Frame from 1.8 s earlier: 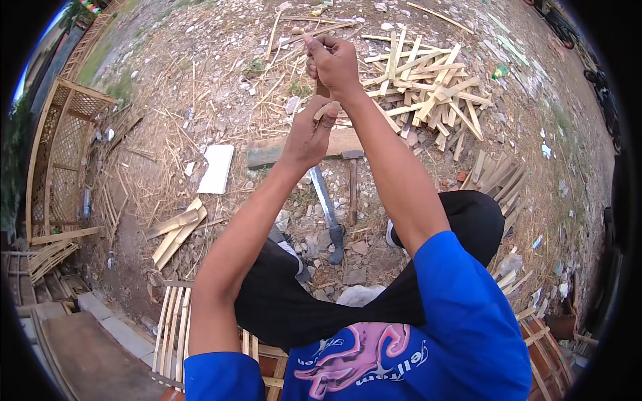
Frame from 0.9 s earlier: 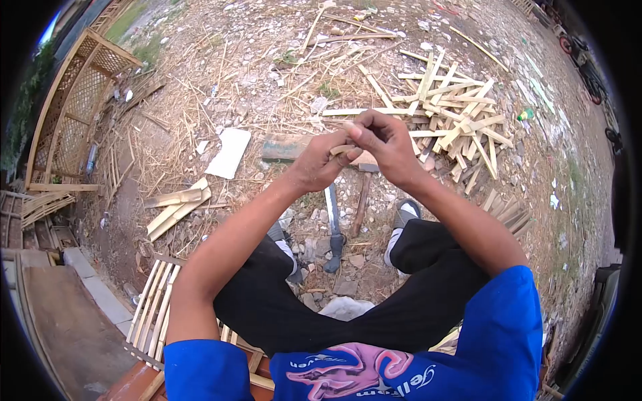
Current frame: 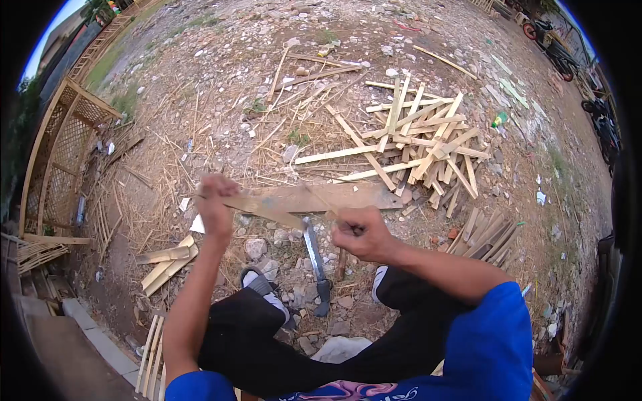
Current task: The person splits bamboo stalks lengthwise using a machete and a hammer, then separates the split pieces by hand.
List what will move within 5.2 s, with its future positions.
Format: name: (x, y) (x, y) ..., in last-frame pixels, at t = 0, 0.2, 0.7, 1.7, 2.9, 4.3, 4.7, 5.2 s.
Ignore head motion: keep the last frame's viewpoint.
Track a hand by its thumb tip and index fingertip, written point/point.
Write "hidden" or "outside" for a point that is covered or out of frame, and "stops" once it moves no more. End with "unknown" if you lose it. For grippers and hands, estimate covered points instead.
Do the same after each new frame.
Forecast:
thin split bamboo strip: (253, 208) (202, 220) (152, 230) (227, 266) (191, 260) hidden hidden hidden
long split bamboo strip: (327, 207) (308, 175) (350, 215) (517, 281) (572, 314) (531, 299) (499, 317) (499, 317)
left hand: (258, 211)/(255, 209) (148, 187)/(167, 194) (89, 245)/(111, 229) (123, 274)/(148, 261) (167, 227)/(173, 242) (322, 302)/(339, 294) (330, 299)/(347, 292) (324, 296)/(334, 288)
right hand: (331, 233)/(344, 237) (359, 176)/(375, 189) (417, 124)/(422, 144) (544, 349)/(533, 352) (580, 291)/(566, 295) (497, 304)/(506, 301) (493, 288)/(502, 284) (431, 228)/(441, 204)

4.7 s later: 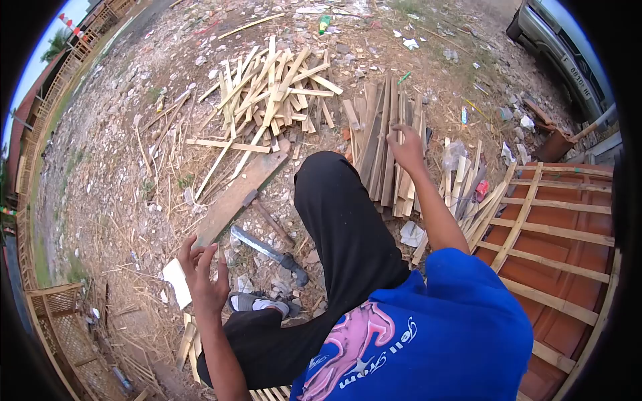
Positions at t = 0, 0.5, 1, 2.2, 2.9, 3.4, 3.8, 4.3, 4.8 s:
wide brown bamboo section: (181, 343) (181, 343) (181, 343) (181, 343) (163, 343) (117, 284) (146, 241) (145, 243) (139, 247)
left hand: (220, 260)/(213, 245) (210, 261)/(204, 249) (206, 275)/(193, 261) (198, 320)/(191, 329) (164, 327)/(162, 332) (90, 307)/(89, 307) (119, 236)/(119, 237) (131, 236)/(125, 238) (128, 235)/(121, 233)
right hand: (393, 138)/(399, 127) (188, 162)/(186, 144) (265, 258)/(257, 251) (256, 246)/(256, 245) (251, 247)/(250, 245) (212, 244)/(207, 237) (271, 233)/(273, 226) (280, 268)/(282, 248) (290, 273)/(294, 266)

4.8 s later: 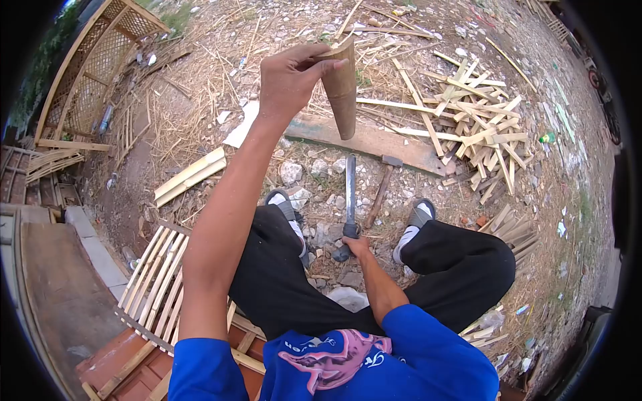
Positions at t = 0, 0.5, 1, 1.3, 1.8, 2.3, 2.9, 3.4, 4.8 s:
wide brown bamboo section: (341, 92) (329, 101) (341, 97) (347, 95) (355, 104) (356, 106) (362, 107) (381, 87) (394, 88)
machete with black handle: (350, 208) (396, 186) (452, 111) (409, 91) (391, 102) (395, 95) (388, 103) (412, 91) (447, 96)
left hand: (337, 63)/(328, 49) (341, 68)/(327, 54) (346, 74)/(334, 59) (349, 73)/(339, 63) (361, 80)/(350, 67) (362, 83)/(350, 70) (369, 101)/(356, 85) (390, 83)/(379, 64) (394, 89)/(389, 70)
right hand: (341, 240)/(348, 239) (413, 203)/(423, 199) (467, 189)/(490, 161) (416, 177)/(445, 149) (402, 175)/(425, 136) (404, 173)/(430, 135) (399, 178)/(420, 141) (411, 170)/(427, 142) (432, 169)/(447, 145)

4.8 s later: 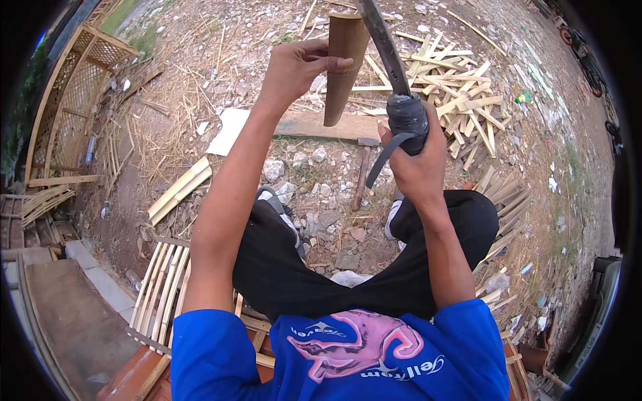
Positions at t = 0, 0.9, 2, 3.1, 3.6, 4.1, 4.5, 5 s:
wide brown bamboo section: (342, 68) (345, 62) (332, 84) (336, 111) (336, 113) (345, 77) (343, 85) (339, 89)
machete with black handle: (392, 65) (388, 65) (357, 77) (355, 85) (357, 89) (370, 82) (360, 74) (360, 82)
left hand: (344, 70)/(338, 54) (345, 66)/(341, 55) (338, 85)/(325, 69) (338, 101)/(333, 94) (337, 104)/(333, 97) (352, 79)/(344, 63) (348, 82)/(336, 69) (345, 83)/(341, 75)
right hand: (386, 131)/(397, 107) (374, 132)/(394, 115) (364, 139)/(371, 123) (362, 153)/(365, 133) (370, 151)/(373, 132) (373, 140)/(381, 125) (364, 137)/(372, 121) (368, 149)/(369, 128)

